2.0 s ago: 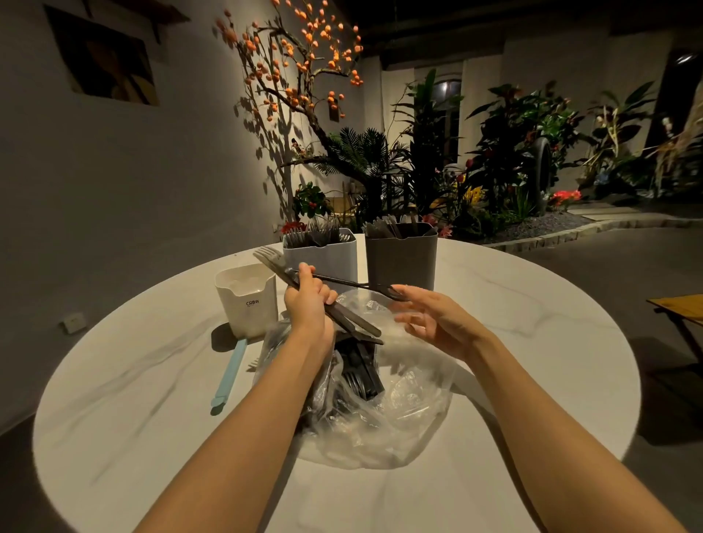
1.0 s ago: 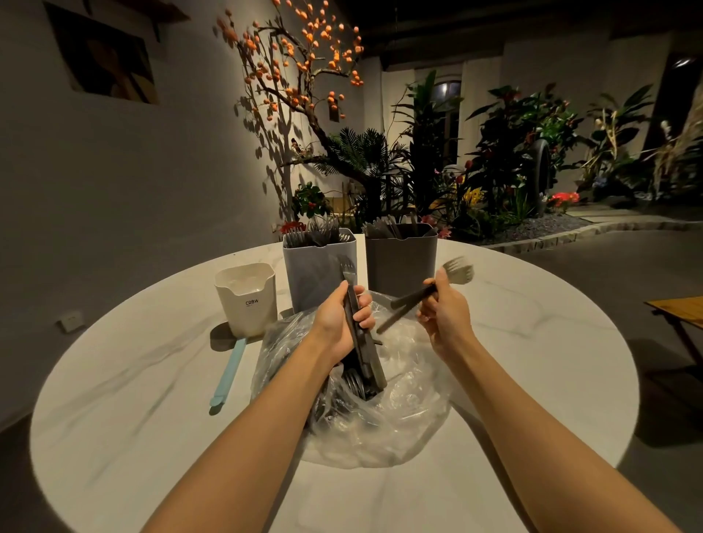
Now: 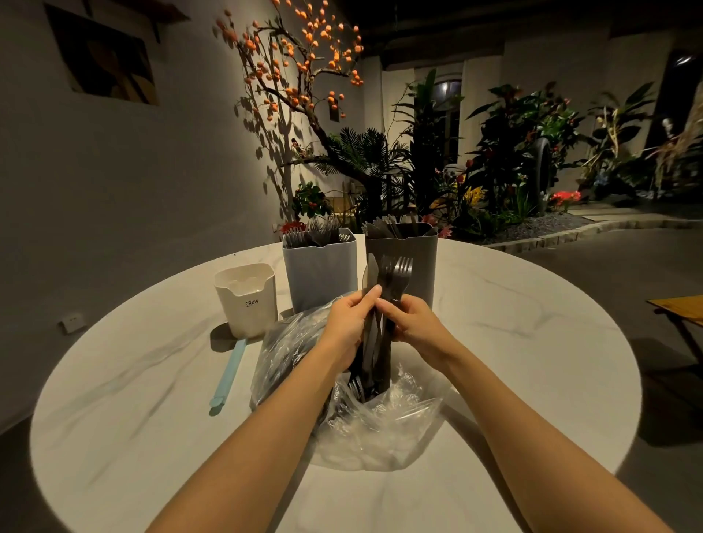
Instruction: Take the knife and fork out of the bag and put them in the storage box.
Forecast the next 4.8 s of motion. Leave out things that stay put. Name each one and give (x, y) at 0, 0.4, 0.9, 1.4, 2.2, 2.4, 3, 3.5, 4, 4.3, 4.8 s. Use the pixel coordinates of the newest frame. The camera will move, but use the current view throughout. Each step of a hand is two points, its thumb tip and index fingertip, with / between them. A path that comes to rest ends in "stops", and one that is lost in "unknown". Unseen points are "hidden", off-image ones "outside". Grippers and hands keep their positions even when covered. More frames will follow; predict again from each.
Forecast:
black plastic knife: (370, 316) (365, 328) (375, 301) (379, 278) (363, 196) (373, 206) hidden hidden hidden hidden hidden
bunch of black plastic forks: (391, 314) (416, 308) (419, 298) (413, 295) (426, 236) (423, 236) (420, 236) (386, 251) (353, 258) (333, 244) (318, 227)
left hand: (378, 287)/(387, 298) (352, 275)/(368, 285) (373, 277)/(392, 280) (381, 264)/(392, 279) (363, 189)/(376, 194) (377, 199)/(381, 206) (381, 207)/(379, 203) (372, 201)/(368, 229) (346, 220)/(338, 240) (319, 217)/(314, 234) (315, 218)/(315, 228)
right hand: (373, 299)/(369, 311) (404, 289)/(396, 297) (407, 274)/(403, 296) (396, 274)/(399, 303) (416, 218)/(414, 240) (413, 219)/(412, 240) (406, 220)/(399, 241) (364, 241)/(369, 253) (338, 257)/(336, 257) (326, 258)/(332, 262) (320, 238)/(327, 244)

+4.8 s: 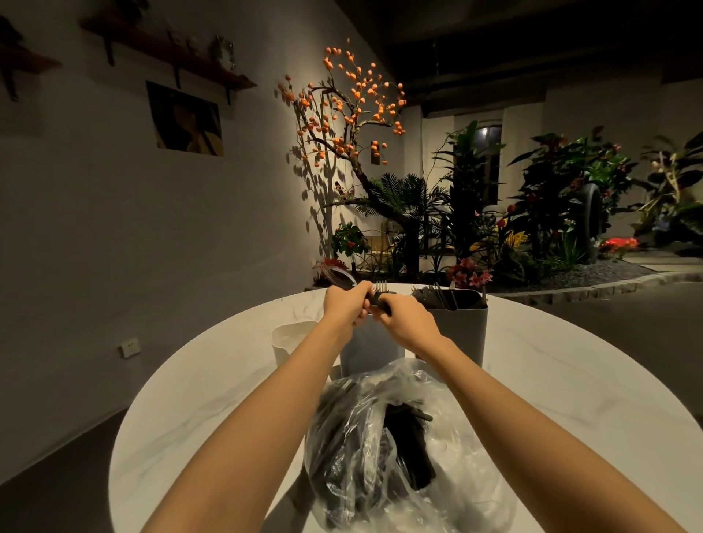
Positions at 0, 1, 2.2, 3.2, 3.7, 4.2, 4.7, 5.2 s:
clear plastic cutlery bag: (403, 453) (403, 453) (403, 453) (403, 453) (401, 437) (407, 443) stops
left hand: (369, 288)/(369, 298) (372, 277)/(362, 287) (393, 280)/(395, 302) (404, 359)/(407, 391) (381, 403)/(380, 400) (381, 419)/(383, 375) (385, 400)/(384, 390) (368, 395)/(375, 397)
right hand: (372, 306)/(378, 311) (409, 293)/(401, 289) (400, 279)/(402, 285) (409, 356)/(412, 367) (431, 416)/(425, 430) (409, 409)/(415, 424) (421, 415)/(420, 433) (399, 415)/(416, 436)

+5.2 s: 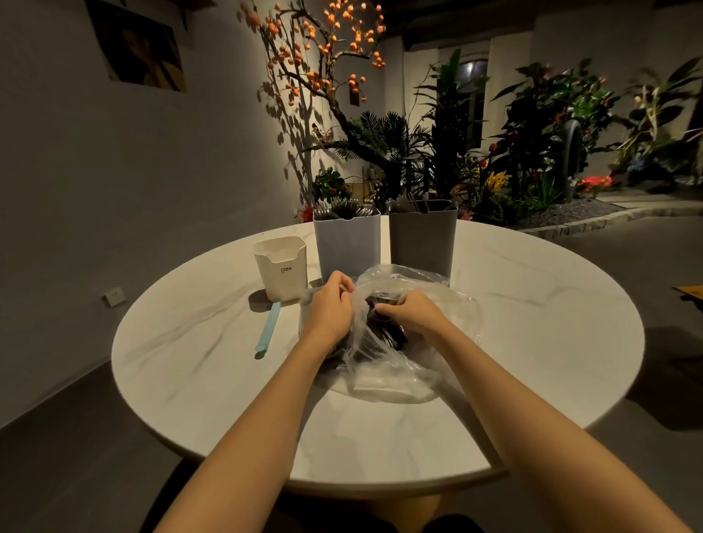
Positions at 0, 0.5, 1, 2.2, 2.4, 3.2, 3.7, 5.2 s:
bunch of black plastic forks: (387, 319) (390, 317) (395, 317) (408, 313) (414, 312) (442, 311) (454, 316) (437, 273)
left hand: (346, 287)/(353, 290) (372, 288)/(360, 309) (364, 307)/(381, 306) (380, 303)/(385, 308) (380, 306)/(382, 305) (391, 315)/(393, 306) (370, 287)/(367, 296) (363, 259)/(365, 258)
right hand: (375, 304)/(389, 319) (370, 298)/(387, 311) (381, 310)/(399, 311) (399, 312)/(403, 319) (408, 312)/(408, 319) (439, 311)/(439, 318) (446, 316)/(445, 318) (452, 283)/(443, 282)

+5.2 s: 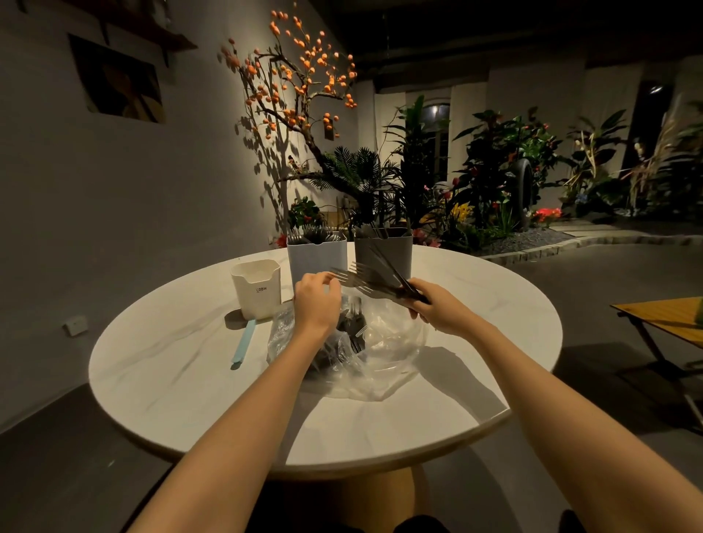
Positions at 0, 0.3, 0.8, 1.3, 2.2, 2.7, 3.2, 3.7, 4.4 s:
bunch of black plastic forks: (393, 289) (391, 277) (384, 267) (368, 284) (341, 292) (342, 291) (332, 292) (343, 295) (346, 299)
left hand: (330, 278)/(332, 278) (343, 280)/(342, 270) (366, 275)/(366, 293) (353, 272)/(369, 274) (338, 274)/(347, 279) (346, 272)/(348, 281) (332, 274)/(333, 279) (348, 279)/(349, 285) (351, 283)/(356, 288)
right hand: (406, 298)/(399, 298) (410, 285)/(403, 280) (386, 278)/(382, 276) (375, 291)/(372, 294) (381, 297)/(375, 297) (368, 291)/(363, 305) (390, 276)/(387, 282) (399, 270)/(397, 278) (389, 272)/(386, 282)

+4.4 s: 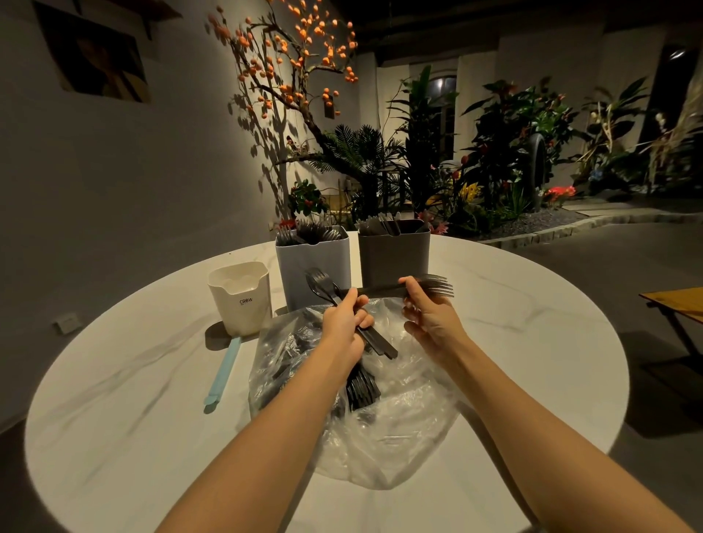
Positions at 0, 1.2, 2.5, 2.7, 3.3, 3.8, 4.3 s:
bunch of black plastic forks: (350, 313) (372, 289) (398, 310) (399, 308) (388, 306) (374, 301) (357, 283)
clear plastic spoon: hidden hidden hidden hidden (409, 295) (409, 296) (387, 282)
left hand: (356, 291)/(362, 299) (379, 278)/(395, 302) (412, 304)/(404, 319) (414, 310)/(406, 320) (388, 288)/(397, 313) (381, 284)/(387, 299) (364, 267)/(369, 279)
right hand: (403, 280)/(399, 292) (438, 271)/(425, 284) (415, 275)/(409, 301) (414, 274)/(407, 310) (397, 287)/(392, 309) (402, 282)/(396, 307) (383, 276)/(374, 288)

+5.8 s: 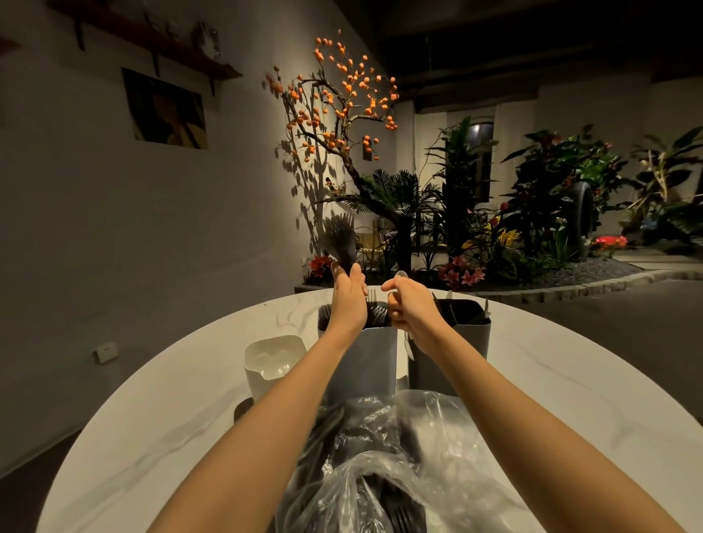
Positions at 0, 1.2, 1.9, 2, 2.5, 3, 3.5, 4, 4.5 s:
clear plastic spoon: (405, 315) (407, 326) (387, 318) (380, 318) (336, 320) (286, 339) (281, 333) (260, 330) (277, 349)
left hand: (353, 264)/(366, 284) (365, 294)/(369, 310) (358, 300)/(361, 320) (358, 306)/(359, 333) (317, 318)/(316, 322) (296, 313)/(307, 348) (270, 321)/(278, 329) (247, 310)/(252, 313) (283, 330)/(279, 330)
right hand: (394, 280)/(380, 290) (386, 298)/(372, 307) (380, 287)/(362, 283) (376, 289)/(359, 282) (352, 304)/(332, 304) (292, 342)/(290, 371) (287, 349)/(283, 370) (289, 356)/(294, 375) (289, 364)/(291, 380)

